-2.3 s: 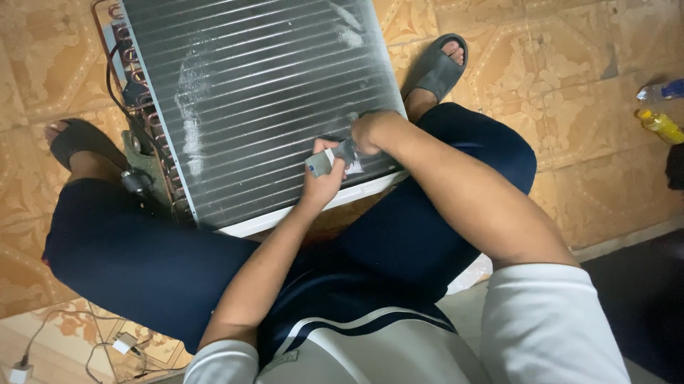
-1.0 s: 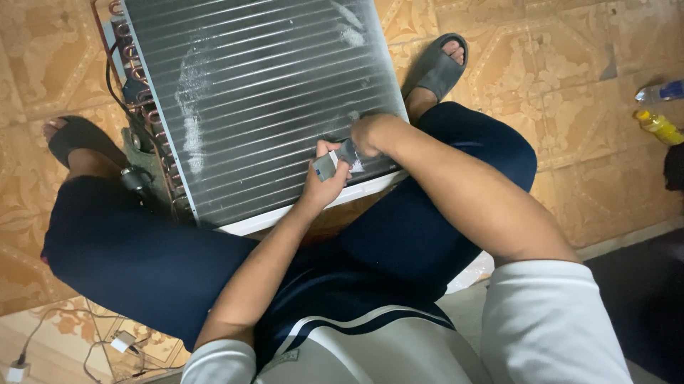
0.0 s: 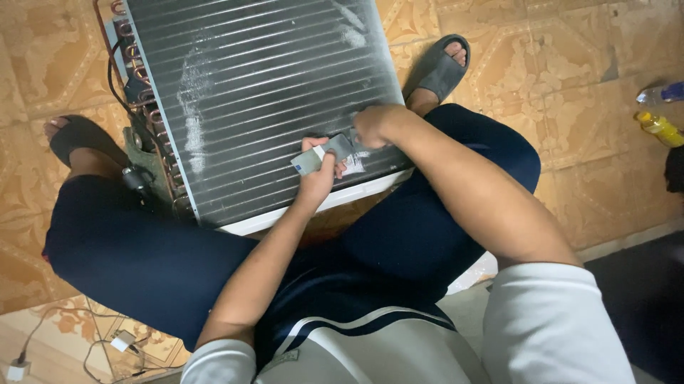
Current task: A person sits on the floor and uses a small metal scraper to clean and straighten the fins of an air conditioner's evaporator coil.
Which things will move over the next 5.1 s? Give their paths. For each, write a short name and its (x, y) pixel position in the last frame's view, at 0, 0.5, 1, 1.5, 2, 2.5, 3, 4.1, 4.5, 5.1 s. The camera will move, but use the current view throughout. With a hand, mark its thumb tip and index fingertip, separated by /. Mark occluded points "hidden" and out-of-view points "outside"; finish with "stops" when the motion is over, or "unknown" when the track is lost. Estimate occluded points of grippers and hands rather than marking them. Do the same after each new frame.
left hand: (329, 151)/(326, 141) (340, 160)/(340, 148) stops

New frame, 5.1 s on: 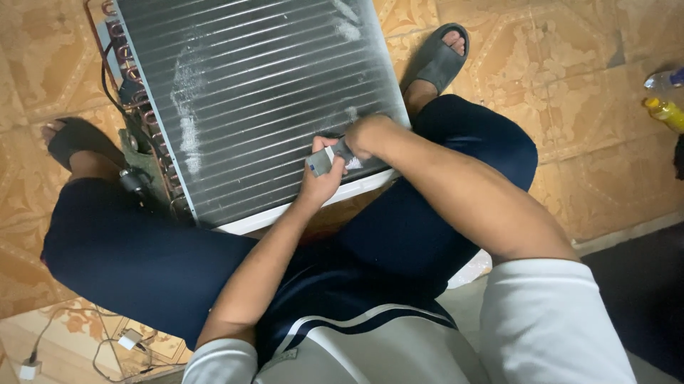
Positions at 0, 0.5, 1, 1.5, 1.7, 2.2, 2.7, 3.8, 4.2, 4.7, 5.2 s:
right hand: (363, 133)/(364, 137) (358, 127)/(361, 134) (367, 134)/(370, 138) (367, 136)/(369, 139) (366, 130)/(368, 133) (366, 128)/(370, 133) (373, 127)/(377, 122) (362, 136)/(370, 135) (374, 130)/(375, 131) (353, 132)/(366, 135) (356, 131)/(367, 136)

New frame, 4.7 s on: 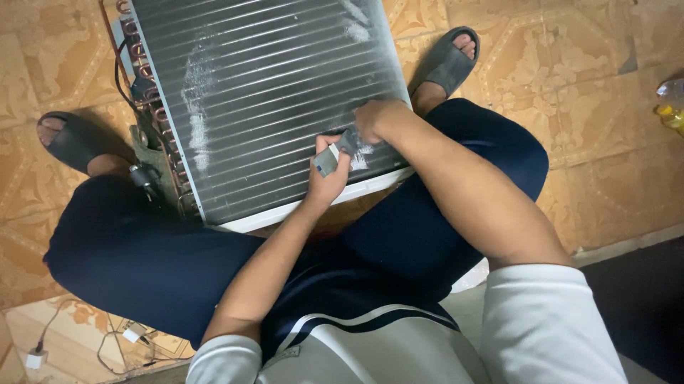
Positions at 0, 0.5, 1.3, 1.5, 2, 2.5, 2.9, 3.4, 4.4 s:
flat metal scraper: (335, 153) (338, 153) (337, 144) (335, 143) (325, 138) (331, 141) stops
left hand: (345, 152)/(343, 142) (347, 153)/(346, 144) (350, 147)/(347, 133) (348, 145)/(346, 130) (335, 141)/(335, 126) (341, 143)/(339, 132) stops

